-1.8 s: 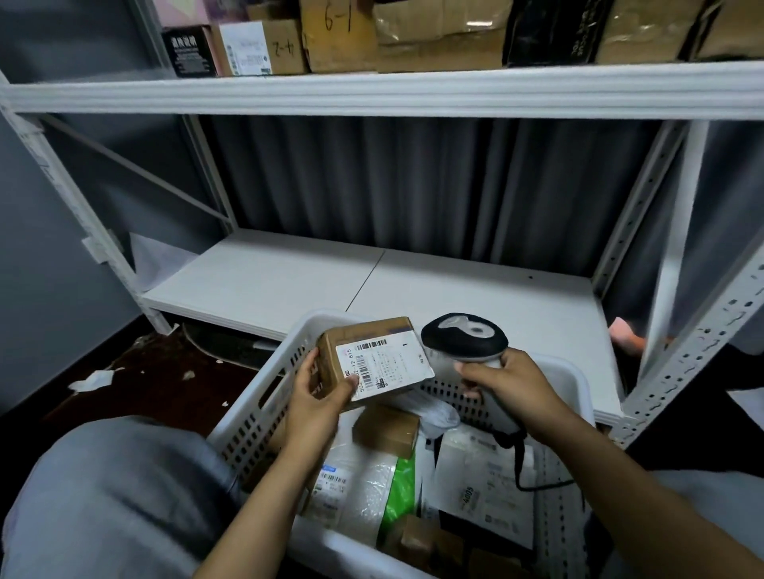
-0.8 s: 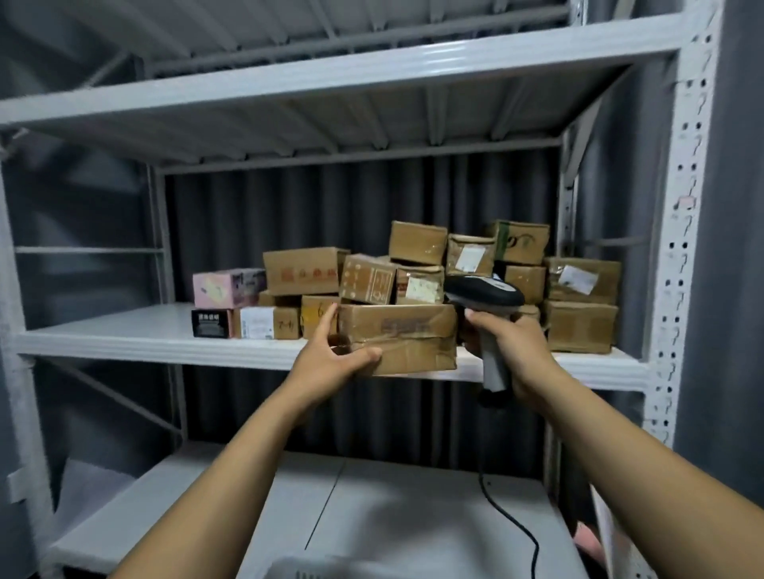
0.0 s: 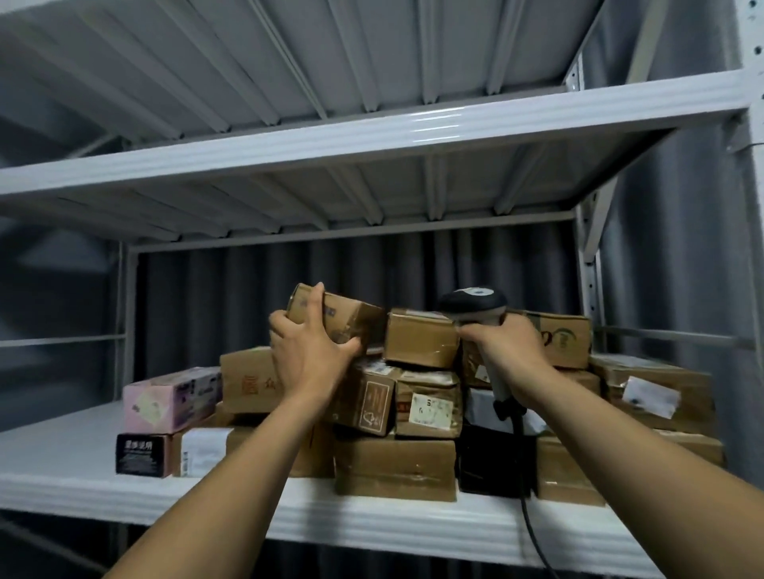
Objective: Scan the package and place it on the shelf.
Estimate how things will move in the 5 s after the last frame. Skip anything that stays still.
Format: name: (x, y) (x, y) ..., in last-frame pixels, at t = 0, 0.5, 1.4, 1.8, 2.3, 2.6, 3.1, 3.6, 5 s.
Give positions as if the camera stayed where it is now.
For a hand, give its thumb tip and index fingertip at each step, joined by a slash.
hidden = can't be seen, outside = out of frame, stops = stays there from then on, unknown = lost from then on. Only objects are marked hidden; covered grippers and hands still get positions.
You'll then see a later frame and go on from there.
black and grey barcode scanner: (477, 312) (459, 309) (462, 313) (460, 399) outside outside outside outside outside
brown cardboard box with white barcode label: (340, 316) (353, 330) (366, 334) (354, 332) stops
left hand: (360, 334)/(314, 281) (364, 342)/(339, 298) (364, 339)/(348, 299) (364, 425)/(345, 377) outside outside outside outside outside
right hand: (455, 324)/(464, 329) (444, 323)/(457, 330) (446, 327)/(461, 333) (446, 433)/(456, 432) outside outside outside outside outside

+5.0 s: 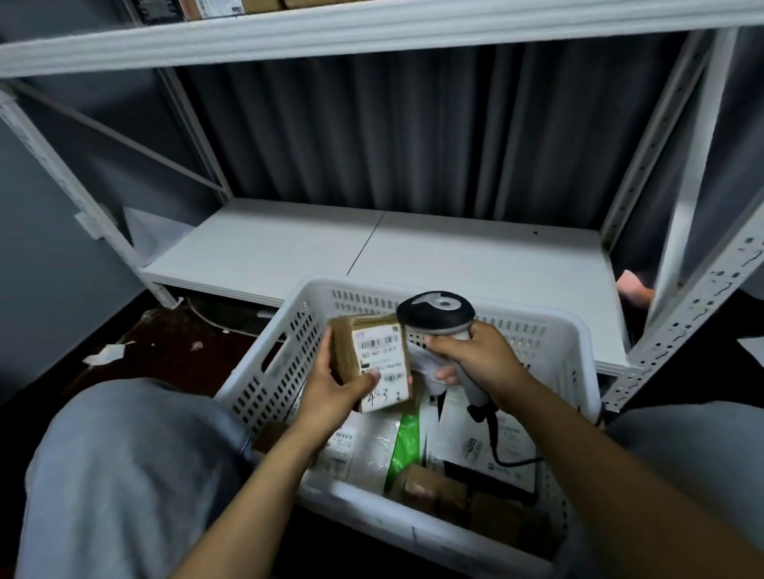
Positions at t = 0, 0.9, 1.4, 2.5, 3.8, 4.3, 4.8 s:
black and grey barcode scanner: (444, 327) (450, 332) (464, 321) outside outside outside outside
taped cardboard box marked 4-3 2: (371, 362) (350, 358) (377, 345) outside outside outside outside
left hand: (375, 378)/(337, 320) (359, 374)/(318, 333) (366, 346)/(353, 325) outside outside outside outside
right hand: (424, 341)/(428, 340) (444, 352)/(453, 367) (448, 340)/(449, 349) outside outside outside outside

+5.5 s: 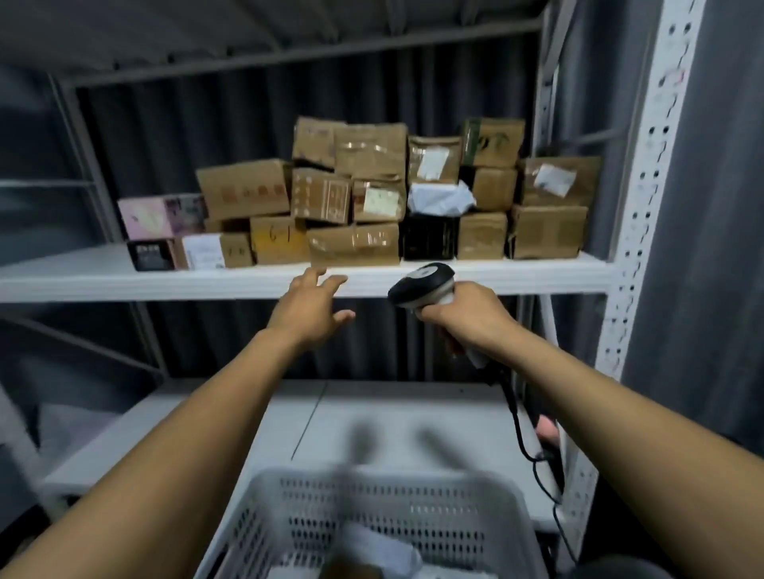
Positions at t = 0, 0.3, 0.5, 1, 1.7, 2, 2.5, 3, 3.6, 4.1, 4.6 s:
black and grey barcode scanner: (427, 293) (429, 428) (429, 480) outside outside (434, 545) (456, 502) (451, 490) (452, 492) (451, 493) (429, 519)
cardboard box with blue print marked 4-3: hidden outside outside outside outside outside (393, 553) (391, 537) (395, 535) (393, 555) (347, 552)
left hand: (352, 311)/(341, 273) (349, 451)/(338, 413) (354, 532)/(343, 491) outside outside outside outside/(332, 548) (376, 560)/(336, 526) outside/(331, 505) outside/(329, 529) outside/(288, 537)
right hand: (422, 312)/(435, 328) (425, 450)/(437, 457) (425, 506)/(433, 504) outside outside (433, 568)/(456, 578) (437, 512)/(440, 513) (434, 497)/(429, 492) (435, 496)/(429, 494) (434, 500)/(426, 500) (425, 536)/(434, 550)

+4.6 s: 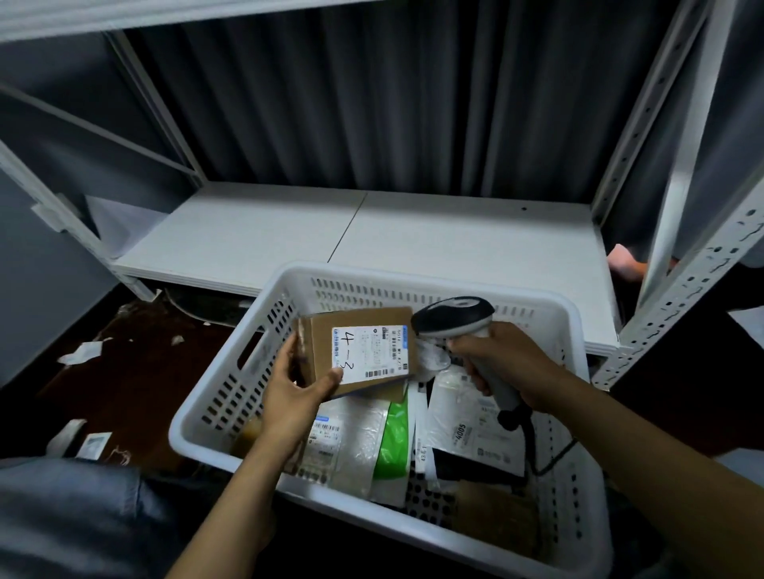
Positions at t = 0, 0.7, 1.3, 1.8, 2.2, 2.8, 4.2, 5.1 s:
black and grey barcode scanner: (461, 330) (462, 334) (471, 260) outside outside outside outside (465, 248)
cardboard box with blue print marked 4-3: (356, 350) (337, 328) (344, 270) outside outside outside outside hidden
left hand: (340, 373)/(301, 328) (327, 354)/(273, 325) (316, 293)/(275, 263) outside outside outside outside (358, 271)/(347, 233)
right hand: (453, 346)/(461, 360) (452, 350)/(453, 362) (444, 283)/(450, 266) outside outside outside outside (454, 277)/(466, 274)

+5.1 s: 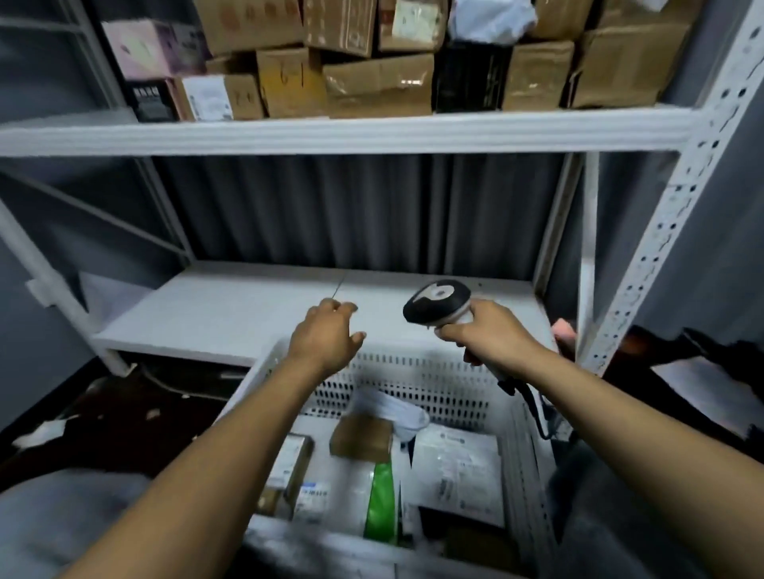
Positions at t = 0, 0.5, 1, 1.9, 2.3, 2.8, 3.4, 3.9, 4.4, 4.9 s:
black and grey barcode scanner: (443, 309) (431, 370) (425, 386) (440, 352) (414, 384) (437, 372) (438, 380) (440, 377) (403, 313) (266, 112)
small cardboard box with pale yellowish label: (362, 438) (362, 438) (367, 425) (394, 376) (385, 418) (384, 404) (334, 407) (341, 404) (335, 336) (202, 170)
left hand: (363, 329)/(352, 301) (370, 435)/(353, 413) (394, 434)/(356, 417) (384, 373)/(382, 369) (367, 406)/(363, 407) (362, 423)/(342, 395) (331, 433)/(298, 401) (336, 433)/(306, 401) (317, 349)/(277, 322) (196, 202)/(159, 163)
right hand: (437, 329)/(445, 327) (428, 386)/(435, 396) (421, 403)/(433, 405) (424, 363)/(418, 359) (399, 398)/(394, 389) (420, 385)/(419, 377) (435, 399)/(440, 411) (437, 396)/(443, 409) (388, 332)/(390, 320) (243, 130)/(246, 120)

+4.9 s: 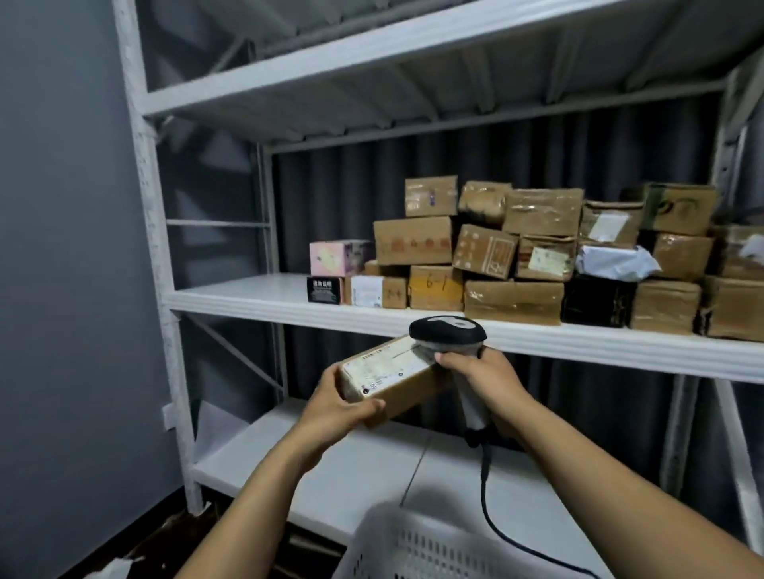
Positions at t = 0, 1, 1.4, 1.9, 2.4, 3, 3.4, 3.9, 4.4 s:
black and grey barcode scanner: (454, 343) (395, 226) (397, 227) (433, 248) (567, 431) outside outside outside outside
small cardboard box with pale yellowish label: (393, 377) (333, 217) (343, 229) (341, 232) (341, 232) hidden hidden hidden hidden
left hand: (386, 405)/(354, 363) (341, 217)/(310, 206) (354, 237)/(321, 210) (366, 270)/(352, 242) (452, 441)/(432, 403) outside outside outside outside
right hand: (435, 354)/(436, 346) (386, 235)/(390, 236) (388, 237)/(392, 240) (423, 259)/(428, 268) (553, 447)/(559, 460) outside outside outside outside

